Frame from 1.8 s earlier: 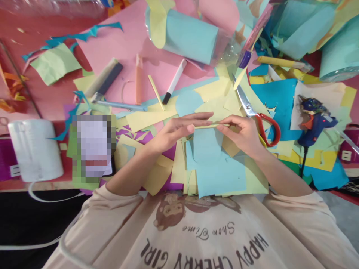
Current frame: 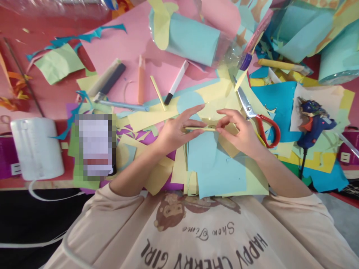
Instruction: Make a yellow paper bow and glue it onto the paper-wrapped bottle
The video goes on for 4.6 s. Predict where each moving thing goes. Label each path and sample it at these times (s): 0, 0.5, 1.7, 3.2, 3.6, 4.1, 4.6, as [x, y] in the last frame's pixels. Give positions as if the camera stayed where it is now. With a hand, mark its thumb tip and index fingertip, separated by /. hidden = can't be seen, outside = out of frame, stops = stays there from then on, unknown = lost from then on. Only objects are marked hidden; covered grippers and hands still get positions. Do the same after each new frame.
light blue paper with rounded end: [191, 104] [191, 104] [191, 104] [197, 113] [198, 106] [201, 107] [177, 117]
curved light blue paper offcut: hidden hidden hidden [224, 144] [232, 115] [232, 113] [282, 89]
left hand: [204, 132]/[202, 107] [163, 92]/[165, 112] [181, 104]/[176, 106] [171, 100]/[171, 100] [171, 100]/[173, 101] [175, 105]/[176, 104] [149, 120]/[148, 117]
right hand: [218, 130]/[215, 114] [226, 120]/[224, 124] [228, 121]/[219, 117] [209, 152]/[200, 134] [227, 120]/[222, 123] [231, 118]/[237, 125] [283, 99]/[282, 113]

